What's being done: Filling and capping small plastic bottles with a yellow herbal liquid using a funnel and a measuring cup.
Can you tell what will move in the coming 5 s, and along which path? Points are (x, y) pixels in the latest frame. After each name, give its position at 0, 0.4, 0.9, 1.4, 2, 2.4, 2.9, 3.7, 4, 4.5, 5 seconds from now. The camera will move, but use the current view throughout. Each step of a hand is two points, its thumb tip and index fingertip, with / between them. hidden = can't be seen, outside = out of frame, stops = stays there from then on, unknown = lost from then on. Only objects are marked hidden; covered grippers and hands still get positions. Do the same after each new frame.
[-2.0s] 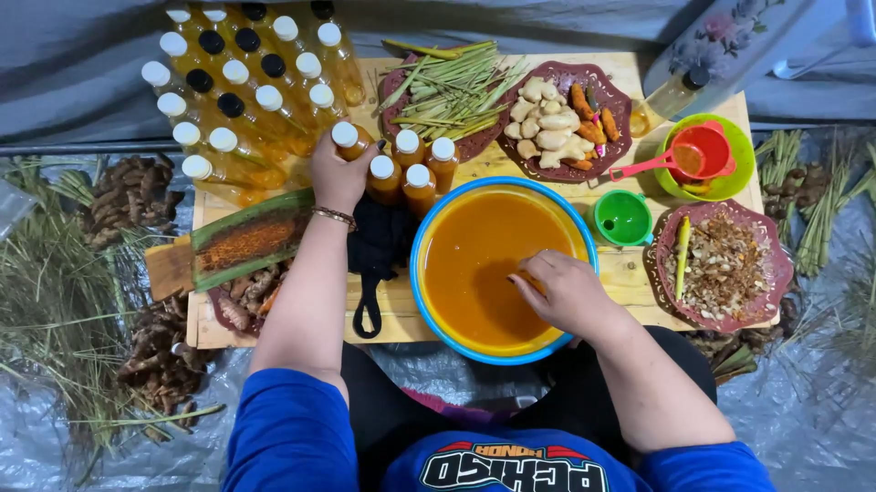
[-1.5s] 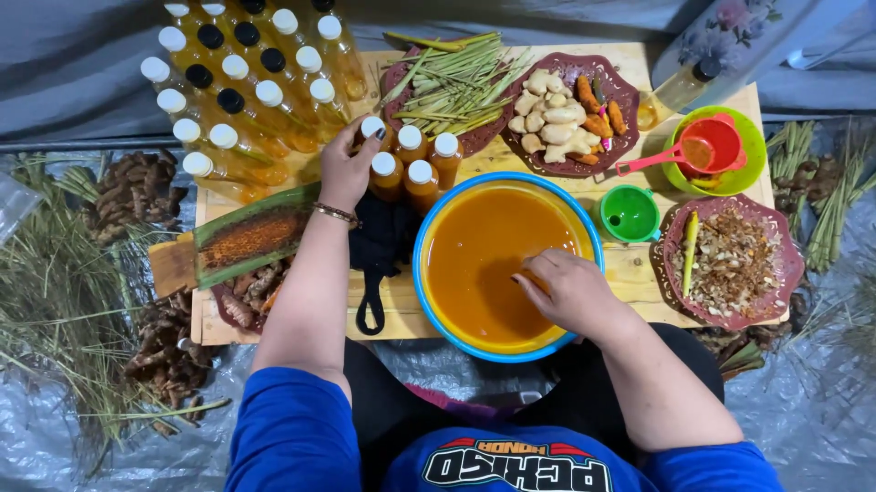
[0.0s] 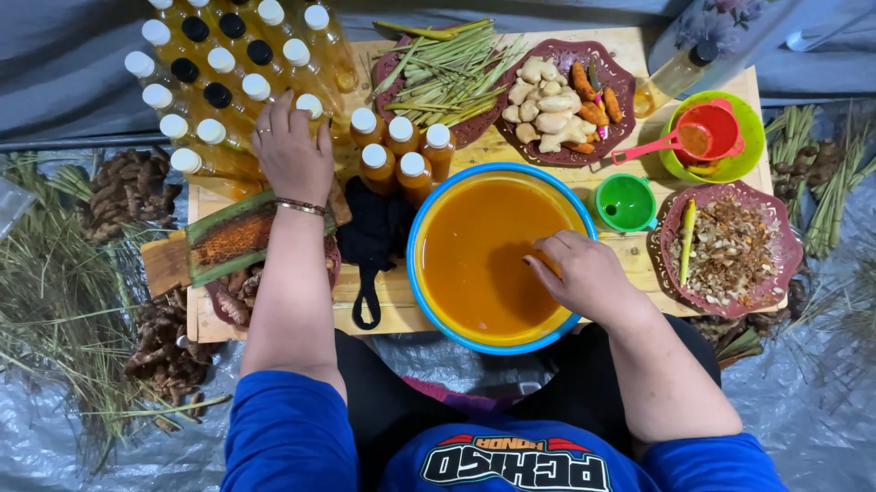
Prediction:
clear plastic bottle with lemongrass stalk: (323, 124) (324, 133) (382, 154) (506, 247) (503, 256) (536, 235) (530, 242) (522, 253) (524, 248) (524, 245) (502, 260)
white bottle cap: (309, 107) (312, 117) (322, 132) (476, 225) (519, 241) (578, 226) (576, 226) (570, 229) (570, 230) (569, 235) (532, 259)
left hand: (326, 125)/(310, 115) (321, 123)/(308, 122) (316, 132)/(284, 126) (499, 272)/(454, 202) (515, 292)/(498, 239) (454, 242)/(443, 204) (457, 242)/(454, 213) (468, 249)/(467, 225) (466, 249)/(467, 225) (469, 248)/(471, 227) (499, 290)/(495, 236)
right hand: (530, 260)/(538, 252) (528, 259)/(536, 251) (529, 252)/(533, 242) (487, 291)/(496, 237) (506, 291)/(512, 222) (546, 254)/(567, 210) (545, 253)/(567, 213) (541, 260)/(559, 218) (539, 261)/(559, 216) (535, 264)/(555, 216) (513, 278)/(527, 235)

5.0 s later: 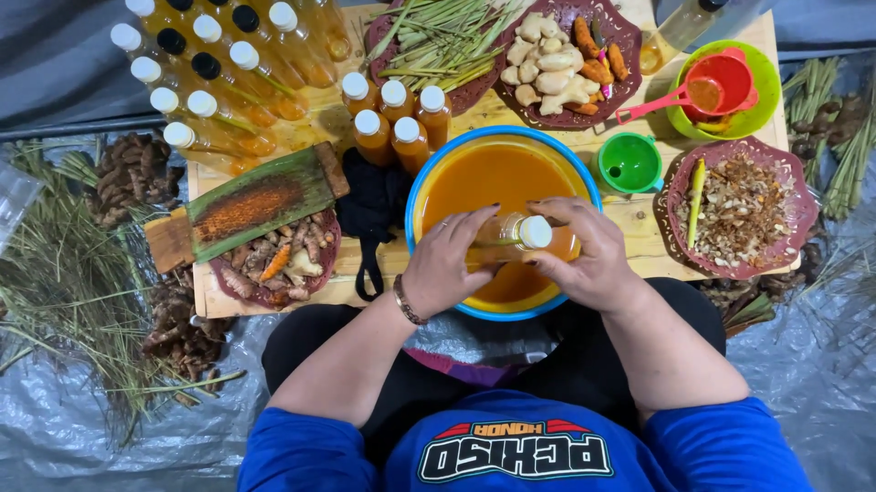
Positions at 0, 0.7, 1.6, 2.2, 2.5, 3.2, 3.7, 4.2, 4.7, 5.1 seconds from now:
clear plastic bottle with lemongrass stalk: (498, 239) (504, 270) (473, 227) (479, 233) (484, 236) (472, 248) (447, 241) (444, 239) (440, 234) (431, 233)
white bottle cap: (535, 232) (548, 256) (610, 218) stops
green plastic funnel: (630, 161) (630, 161) (630, 161) (643, 152) (573, 201) (504, 210) (467, 194) (453, 189) (458, 187) (463, 194)
green plastic measuring cup: hidden hidden hidden (618, 167) (618, 167) (618, 167) (629, 165) (613, 155) (624, 127) (534, 178)
left hand: (502, 263)/(497, 206) (490, 305)/(503, 260) (488, 259)/(482, 203) (491, 263)/(485, 209) (492, 264)/(487, 214) (492, 262)/(491, 214) (475, 242)/(476, 204) (475, 239)/(474, 204) (468, 241)/(462, 198) (467, 233)/(460, 192)
right hand: (514, 253)/(530, 205) (553, 261)/(541, 252) (608, 228)/(621, 215) (649, 186)/(650, 173) (613, 241)/(612, 234) (664, 180)/(665, 147) (666, 198)/(671, 163) (642, 188)/(660, 139) (634, 172)/(654, 161) (547, 218)/(548, 224)

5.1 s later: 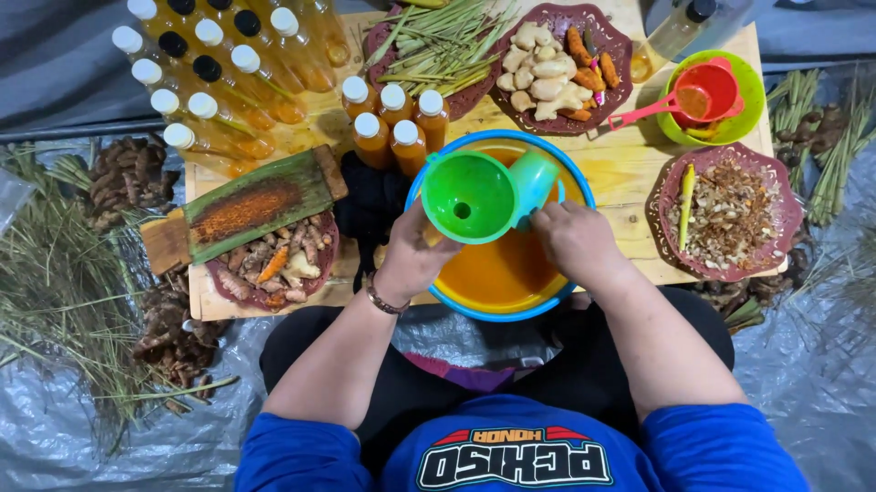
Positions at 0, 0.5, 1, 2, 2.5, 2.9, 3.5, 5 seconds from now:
clear plastic bottle with lemongrass stalk: (434, 236) (437, 251) (457, 257) hidden hidden hidden hidden hidden
green plastic funnel: (468, 197) (432, 195) (487, 223) (502, 233) (499, 239) (497, 243) (498, 249) (451, 217)
green plastic measuring cup: (534, 183) (517, 221) (578, 175) (565, 188) (565, 189) (566, 193) (566, 193) (518, 238)
left hand: (469, 236)/(462, 196) (452, 238)/(456, 203) (486, 253)/(488, 235) (502, 255)/(506, 236) (503, 258)/(505, 242) (502, 263)/(504, 247) (503, 268)/(502, 252) (455, 256)/(462, 239)
right hand: (546, 222)/(547, 228) (558, 236)/(567, 227) (622, 214)/(638, 211) (594, 231)/(630, 232) (587, 238)/(623, 242) (588, 244)/(622, 251) (583, 249)/(608, 254) (549, 243)/(550, 230)

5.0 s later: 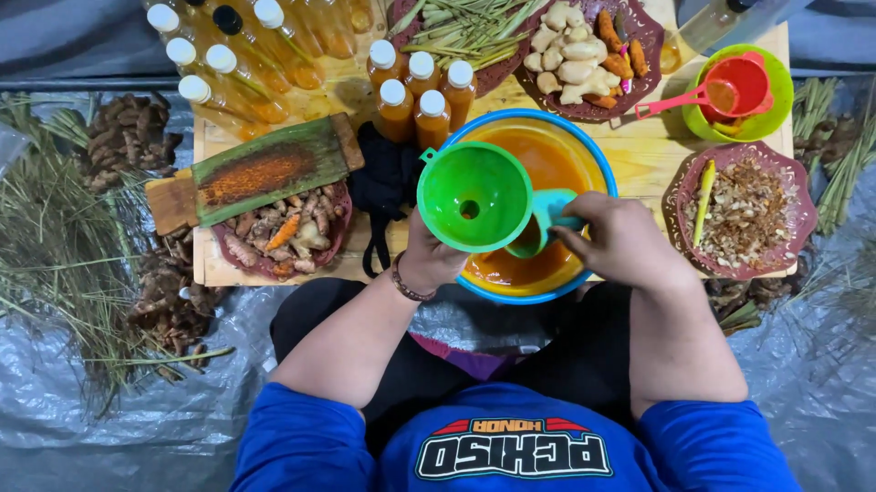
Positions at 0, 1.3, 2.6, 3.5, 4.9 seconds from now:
green plastic funnel: (474, 197) (517, 250) (517, 234) (490, 208) (513, 250)
green plastic measuring cup: (539, 223) (587, 200) (646, 149) (573, 177) (598, 197)
left hand: (477, 237)/(486, 220) (528, 266)/(526, 247) (516, 263)/(519, 238) (492, 247)/(494, 229) (525, 265)/(523, 246)
right hand: (566, 230)/(567, 218) (607, 263)/(640, 266) (638, 215)/(667, 215) (618, 203)/(635, 195) (621, 259)/(652, 266)

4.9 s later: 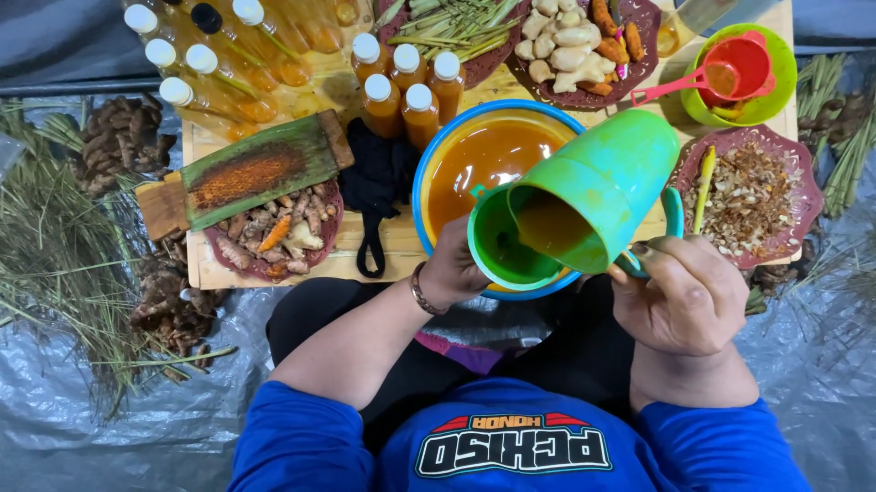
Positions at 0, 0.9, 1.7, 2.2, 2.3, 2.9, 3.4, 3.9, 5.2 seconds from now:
green plastic funnel: (506, 243) (508, 242) (509, 245) (449, 195) (443, 192) (484, 203) (498, 225) (498, 230) (497, 234)
green plastic measuring cup: (593, 189) (596, 185) (595, 191) (548, 176) (535, 193) (590, 168) (578, 181) (581, 186) (583, 189)
left hand: (518, 259)/(516, 240) (516, 257)/(514, 240) (516, 260)/(518, 241) (485, 237)/(486, 218) (484, 238)/(483, 218) (490, 234)/(488, 219) (508, 248)/(508, 230) (514, 253)/(509, 234) (508, 260)/(509, 227)
right hand: (616, 252)/(648, 260) (615, 251)/(642, 258) (610, 257)/(627, 268) (544, 210)/(551, 214) (538, 220)/(537, 223) (645, 201)/(659, 188) (613, 236)/(648, 231) (604, 249)/(637, 252) (611, 252)/(649, 252)

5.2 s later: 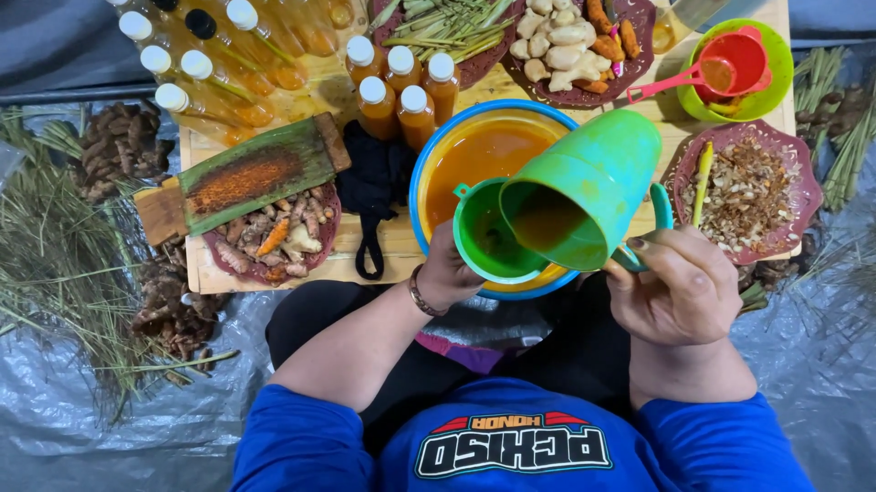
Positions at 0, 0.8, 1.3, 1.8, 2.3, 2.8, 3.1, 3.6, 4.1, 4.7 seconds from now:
green plastic funnel: (494, 235) (501, 234) (499, 234) (485, 215) (469, 199) (465, 186) (463, 184) (460, 181) (487, 197) (563, 208)
green plastic measuring cup: (579, 189) (597, 179) (586, 182) (571, 148) (536, 142) (545, 154) (558, 161) (642, 124) (638, 134) (638, 134)
left hand: (506, 261)/(506, 228) (504, 265)/(506, 238) (507, 259)/(508, 232) (492, 245)/(491, 223) (479, 237)/(479, 224) (485, 221)/(473, 209) (486, 223)/(474, 206) (479, 220)/(470, 195) (490, 239)/(491, 223) (530, 239)/(512, 207)
right hand: (609, 251)/(647, 251) (622, 241)/(662, 240) (615, 241)/(655, 238) (609, 178)/(627, 168) (543, 196)/(538, 195) (559, 201)/(556, 205) (572, 198)/(579, 194) (673, 142)/(673, 143) (653, 148)/(679, 115) (578, 242)/(568, 235)

